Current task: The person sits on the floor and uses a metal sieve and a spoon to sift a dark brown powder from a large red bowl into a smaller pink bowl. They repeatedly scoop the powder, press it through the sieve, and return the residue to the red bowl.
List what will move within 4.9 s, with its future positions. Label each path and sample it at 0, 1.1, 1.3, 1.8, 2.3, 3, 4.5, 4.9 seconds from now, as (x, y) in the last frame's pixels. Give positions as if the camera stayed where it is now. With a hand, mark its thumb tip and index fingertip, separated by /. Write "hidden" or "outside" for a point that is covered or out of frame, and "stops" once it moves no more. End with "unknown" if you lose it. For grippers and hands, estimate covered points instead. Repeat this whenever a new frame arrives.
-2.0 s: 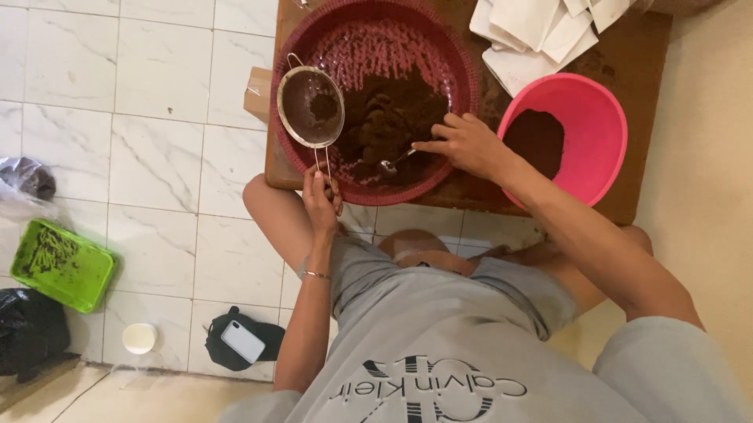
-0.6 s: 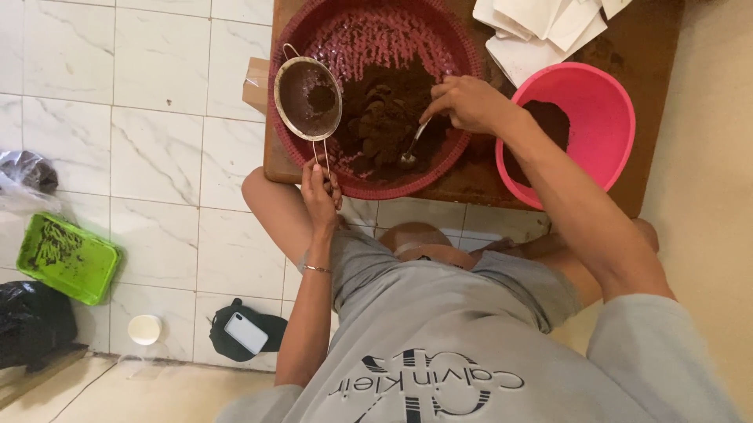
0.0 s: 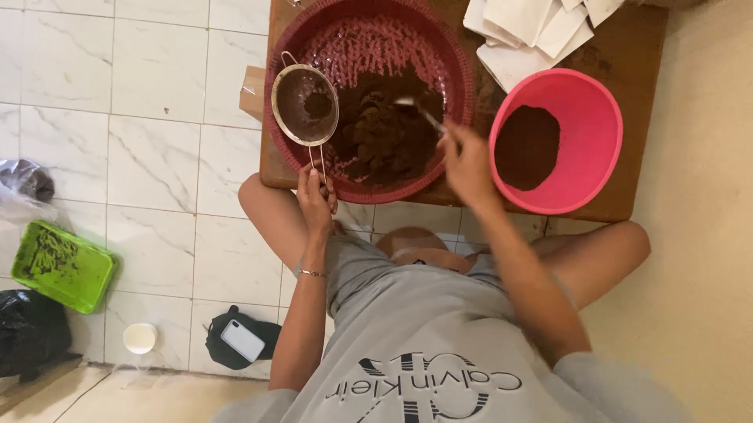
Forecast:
metal sieve: (305, 106) (437, 68) (491, 69) (572, 107) (603, 135) (634, 131) (631, 98) (625, 100)
metal spoon: (429, 118) (463, 147) stops
left hand: (310, 171)/(321, 163) (415, 158)/(403, 135) (447, 152)/(437, 129) (514, 165)/(503, 140) (527, 176)/(526, 155) (543, 163)/(548, 150) (541, 133)/(537, 119) (532, 134)/(528, 125)
right hand: (448, 141)/(442, 127) (511, 205)/(506, 180) (570, 149)/(564, 130) (653, 111)/(635, 91) (672, 130)/(645, 85) (705, 137)/(668, 76) (717, 113)/(684, 53) (705, 111)/(674, 49)

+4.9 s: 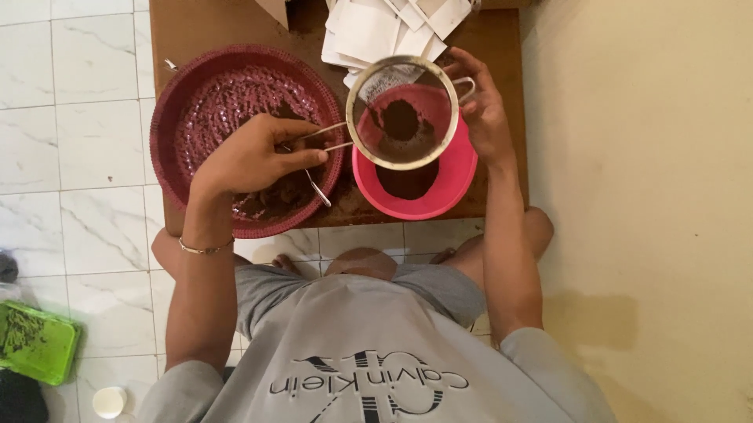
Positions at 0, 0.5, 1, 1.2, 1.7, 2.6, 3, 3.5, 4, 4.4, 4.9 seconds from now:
metal sieve: (402, 113) (402, 114) (412, 111) (417, 108) (443, 94) (467, 82) (467, 88) (476, 99) stops
left hand: (318, 161)/(325, 152) (317, 159)/(328, 141) (320, 150)/(331, 134) (325, 148)/(331, 139) (348, 135)/(362, 113) (369, 122)/(377, 104) (372, 123)/(374, 117) (375, 127)/(386, 113) stops
right hand: (470, 110)/(453, 54) (472, 113)/(451, 56) (478, 108)/(461, 47) (488, 106)/(466, 48) (513, 106)/(495, 48) (542, 113)/(516, 47) (546, 110)/(520, 50) (549, 108)/(526, 48) stops

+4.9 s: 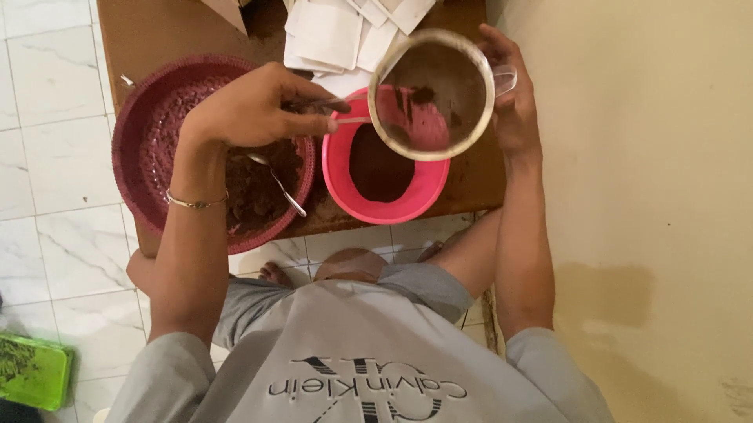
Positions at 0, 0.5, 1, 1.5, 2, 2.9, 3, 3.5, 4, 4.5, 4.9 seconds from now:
metal sieve: (431, 95) (430, 100) (424, 84) (420, 85) (430, 102) (412, 112) (406, 93) (396, 89) (387, 110) (372, 136) (350, 172)
left hand: (330, 131)/(341, 112) (326, 137)/(341, 116) (323, 129)/(335, 115) (323, 126)/(331, 119) (326, 134)/(334, 125) (315, 148)/(315, 145) (310, 139)/(312, 137) (299, 139)/(298, 139) (311, 160)/(311, 156) (333, 204)/(335, 188) (318, 246)/(314, 223)
right hand: (508, 100)/(483, 32) (504, 103)/(478, 33) (501, 109)/(476, 31) (501, 109)/(475, 33) (504, 110)/(478, 34) (492, 117)/(464, 41) (490, 113)/(466, 39) (482, 111)/(456, 35) (470, 118)/(451, 56) (418, 229)/(414, 230) (347, 204)/(344, 229)

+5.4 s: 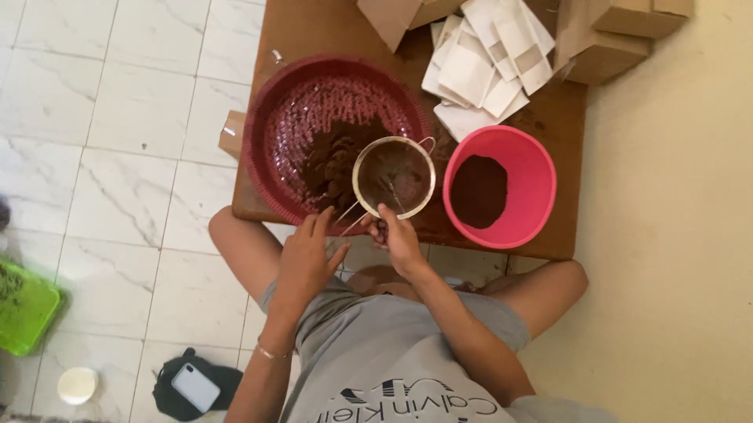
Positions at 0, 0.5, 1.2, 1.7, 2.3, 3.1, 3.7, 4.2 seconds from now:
metal sieve: (394, 179) (368, 179) (305, 158) (304, 137) (302, 140) (339, 134) (317, 139) (323, 143)
metal spoon: (394, 196) (394, 196) (386, 183) (400, 165) (405, 186) (362, 151) (401, 151) (347, 144)
left hand: (348, 245)/(332, 208) (331, 232)/(314, 234) (298, 215)/(290, 230) (302, 195)/(298, 204) (300, 197)/(298, 207) (324, 197)/(314, 204) (309, 200)/(301, 208) (313, 202)/(303, 212)
right hand: (381, 205)/(364, 222) (359, 218)/(343, 232) (392, 211)/(401, 221) (412, 188)/(413, 190) (413, 210)/(410, 205) (384, 187)/(374, 170) (415, 175)/(407, 161) (368, 178)/(357, 165)

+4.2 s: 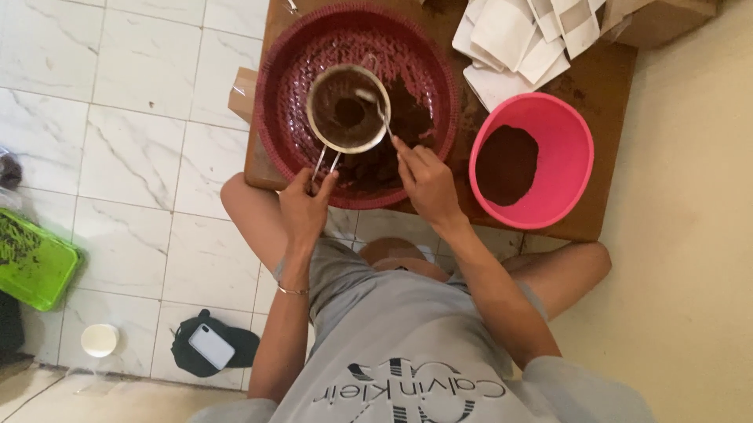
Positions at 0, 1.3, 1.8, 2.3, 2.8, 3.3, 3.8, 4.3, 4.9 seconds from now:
metal sieve: (348, 109) (321, 117) (328, 112) stops
metal spoon: (381, 114) (416, 127) (425, 90) (424, 149) (422, 176) (433, 166) (427, 151) (421, 123) (418, 88)
left hand: (335, 174)/(324, 185) (312, 181)/(308, 189) (321, 177)/(319, 182) (321, 171)/(319, 176) stops
right hand: (400, 153)/(389, 138) (425, 150)/(421, 142) (431, 115)/(428, 105) (434, 173)/(429, 163) (425, 194)/(424, 185) (443, 176)/(439, 169) (438, 177)/(431, 165) (428, 147)/(423, 136) (423, 107)/(420, 96)

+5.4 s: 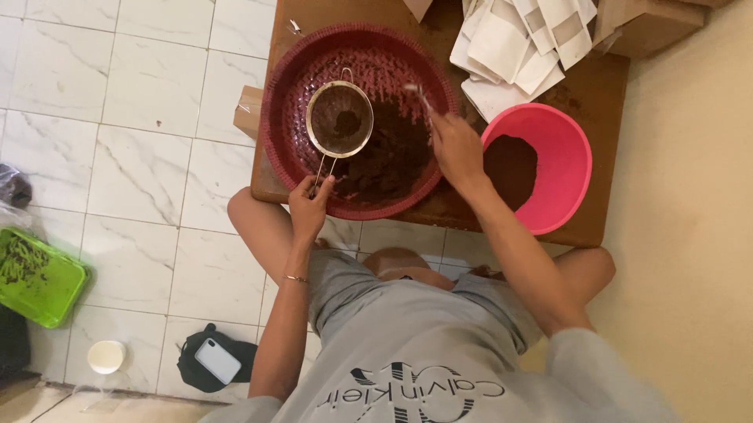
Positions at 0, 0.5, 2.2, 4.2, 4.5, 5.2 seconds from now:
metal sieve: (340, 120) (340, 118) (367, 113) (375, 107) (378, 116) (464, 124)
metal spoon: (424, 102) (437, 153) (431, 178) stops
left hand: (330, 179)/(330, 186) (331, 180)/(330, 185) (345, 180)/(336, 184) (344, 173)/(335, 175) (346, 180)/(334, 180) (401, 179)/(390, 167)
right hand: (434, 127)/(429, 117) (443, 176)/(440, 174) (447, 231)/(461, 205) unknown

